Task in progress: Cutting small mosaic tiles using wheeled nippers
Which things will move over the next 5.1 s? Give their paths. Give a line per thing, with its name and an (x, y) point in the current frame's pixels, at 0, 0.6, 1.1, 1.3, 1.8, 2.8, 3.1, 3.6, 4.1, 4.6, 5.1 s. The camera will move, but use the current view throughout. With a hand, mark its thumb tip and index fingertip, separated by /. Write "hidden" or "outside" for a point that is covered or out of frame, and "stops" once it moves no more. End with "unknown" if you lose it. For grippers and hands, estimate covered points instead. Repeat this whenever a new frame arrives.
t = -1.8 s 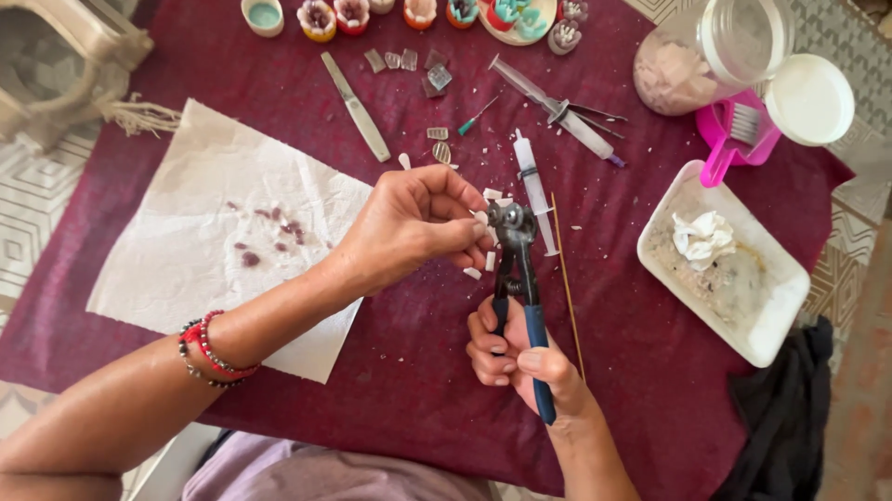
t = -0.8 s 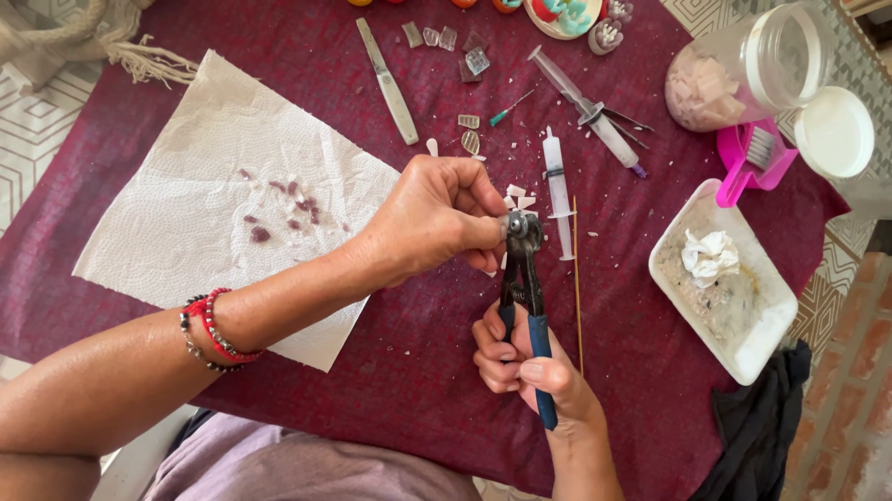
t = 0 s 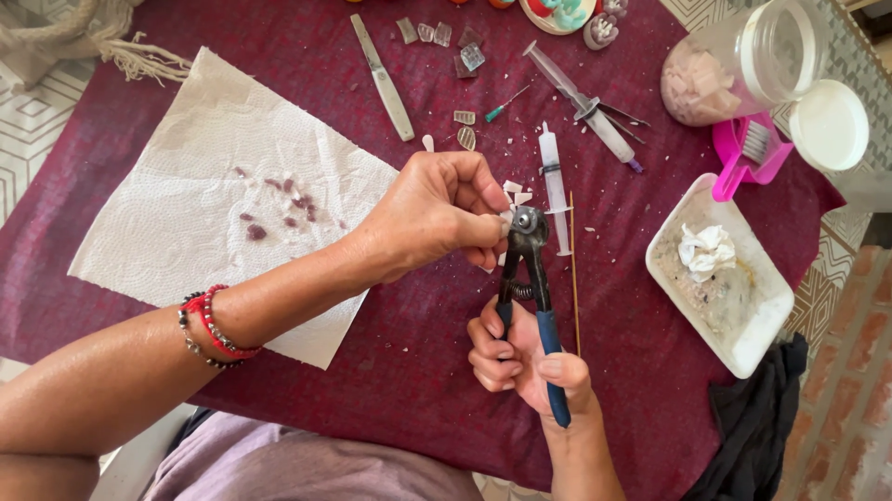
left hand: (515, 227)/(497, 212) (507, 233)/(498, 215) (504, 231)/(497, 216) (510, 230)/(496, 215) (510, 227)/(499, 213) (507, 216)/(507, 216) (495, 217)/(503, 211) stops
right hand: (543, 368)/(500, 335) (536, 370)/(498, 337) (528, 371)/(497, 339) (524, 370)/(493, 341) (510, 357)/(500, 337) (545, 366)/(503, 335) (539, 369)/(496, 339) (540, 370)/(498, 343) (529, 369)/(500, 342) (542, 368)/(501, 342) (539, 369)/(498, 340)

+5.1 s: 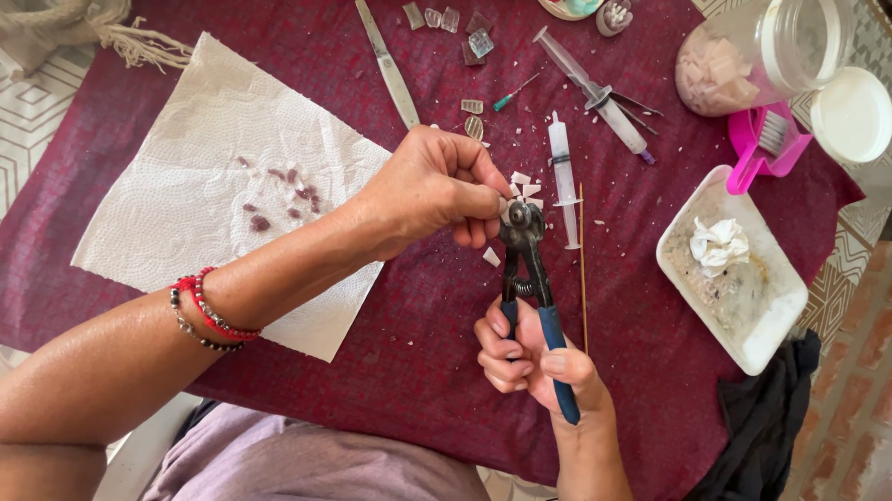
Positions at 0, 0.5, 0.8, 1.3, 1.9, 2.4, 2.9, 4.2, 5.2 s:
wheeled nippers with blue handles: (524, 267) (524, 267) (523, 268) (528, 267) (540, 264) (546, 265) (549, 266) (544, 265) (523, 270)
small pale pink mosaic tile: (505, 206) (504, 206) (502, 207) (507, 209) (511, 198) (471, 68) (426, 147) (423, 154) (505, 216)
left hand: (505, 207)/(502, 203) (508, 205)/(502, 203) (504, 208)/(502, 203) (511, 209)/(507, 208) (509, 197)/(510, 192) (467, 74)/(468, 61) (425, 143)/(424, 145) (420, 147)/(414, 147) (505, 222)/(498, 213)

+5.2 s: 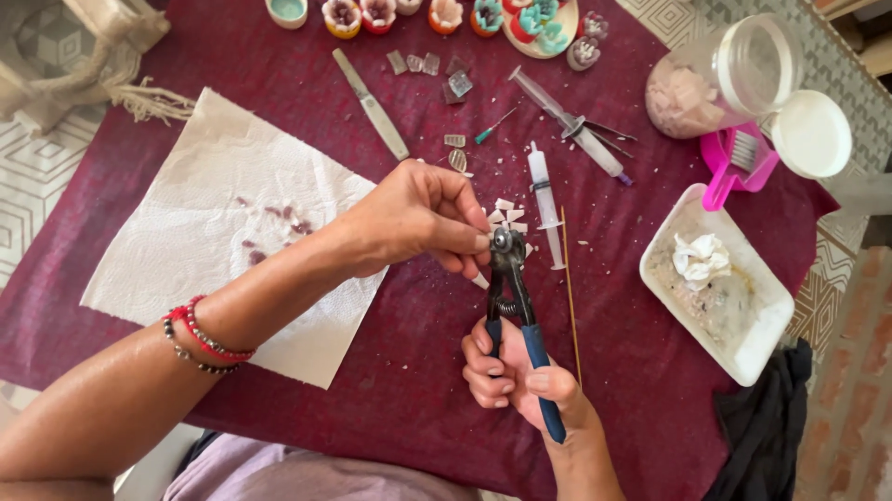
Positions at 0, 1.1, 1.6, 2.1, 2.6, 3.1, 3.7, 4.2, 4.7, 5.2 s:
wheeled nippers with blue handles: (509, 289) (505, 287) (505, 288) (502, 285) (524, 284) (533, 281) (526, 283) (521, 284) stops
small pale pink mosaic tile: (489, 239) (486, 239) (486, 237) (484, 234) (490, 227) (424, 172) (410, 171) (410, 173) (415, 175) (417, 178)
left hand: (490, 245)/(483, 237) (488, 241)/(483, 237) (486, 241)/(482, 237) (486, 239)/(480, 234) (492, 225)/(493, 223) (421, 171)/(418, 169) (400, 165)/(429, 139) (403, 173)/(430, 148) (402, 166)/(411, 151) (406, 177)/(412, 157)
right hand: (530, 383)/(487, 353) (513, 378)/(488, 353) (510, 377)/(489, 352) (499, 367)/(488, 350) (553, 372)/(505, 351) (552, 369)/(507, 347) (543, 371)/(502, 345) (535, 373)/(499, 347) stops

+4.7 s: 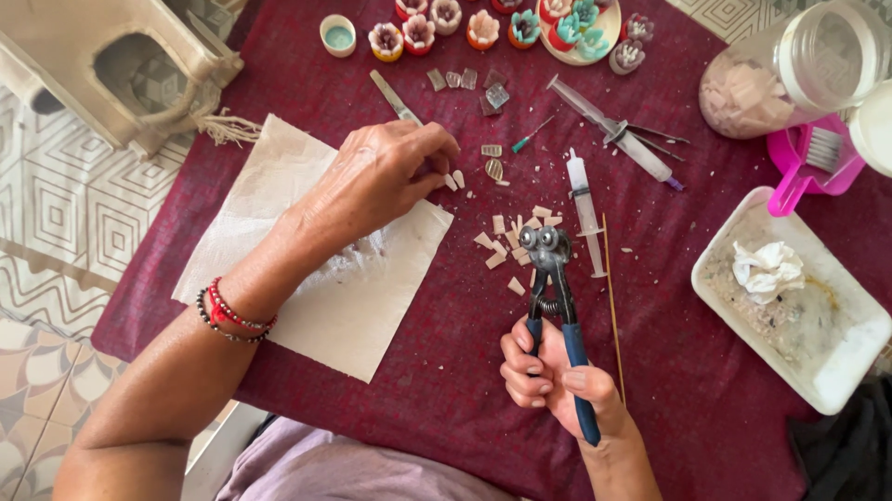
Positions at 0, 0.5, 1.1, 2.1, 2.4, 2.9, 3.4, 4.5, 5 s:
wheeled nippers with blue handles: (552, 289) (550, 292) (577, 291) (633, 299) (610, 296) (608, 286) (562, 278) (530, 300) (531, 299)
small pale pink mosaic tile: hidden hidden hidden hidden hidden hidden (526, 246) (499, 249) (500, 246)
left hand: (439, 174)/(446, 160) (443, 185)/(448, 166) (430, 147)/(445, 145) (477, 256)/(509, 238) (487, 266)/(490, 259) (507, 273)/(492, 266) (520, 244)/(529, 236) (497, 250)/(501, 238) (499, 247)/(501, 237)
right hand: (565, 379)/(529, 351) (561, 383)/(527, 353) (597, 387)/(546, 355) (631, 418)/(565, 347) (618, 407)/(555, 350) (613, 392)/(550, 340) (571, 363)/(528, 331) (544, 390)/(508, 354) (543, 385)/(513, 355)

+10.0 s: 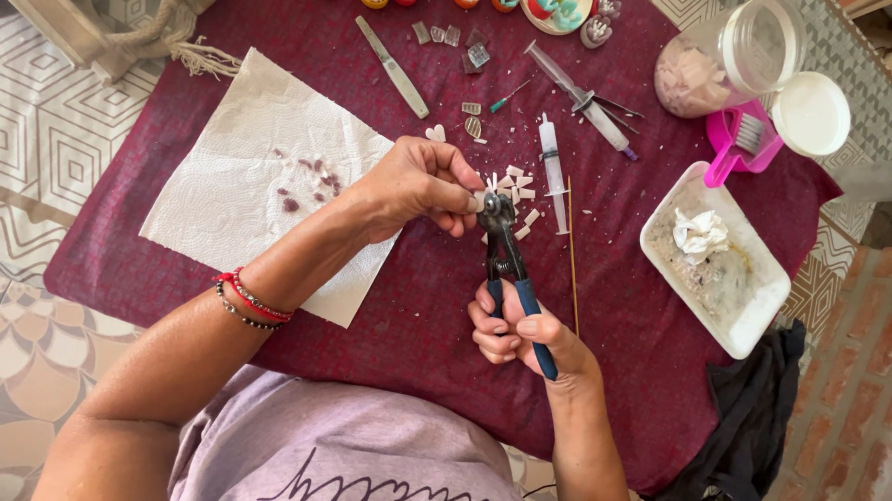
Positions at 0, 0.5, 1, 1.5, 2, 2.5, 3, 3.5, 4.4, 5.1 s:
right hand: (518, 334)/(483, 306) (509, 330)/(487, 306) (514, 332)/(485, 306) (515, 335)/(482, 308) (511, 333)/(482, 307) (509, 330)/(486, 306) (493, 326)/(488, 307) (521, 333)/(490, 305) (517, 338)/(488, 309) (524, 335)/(484, 307)

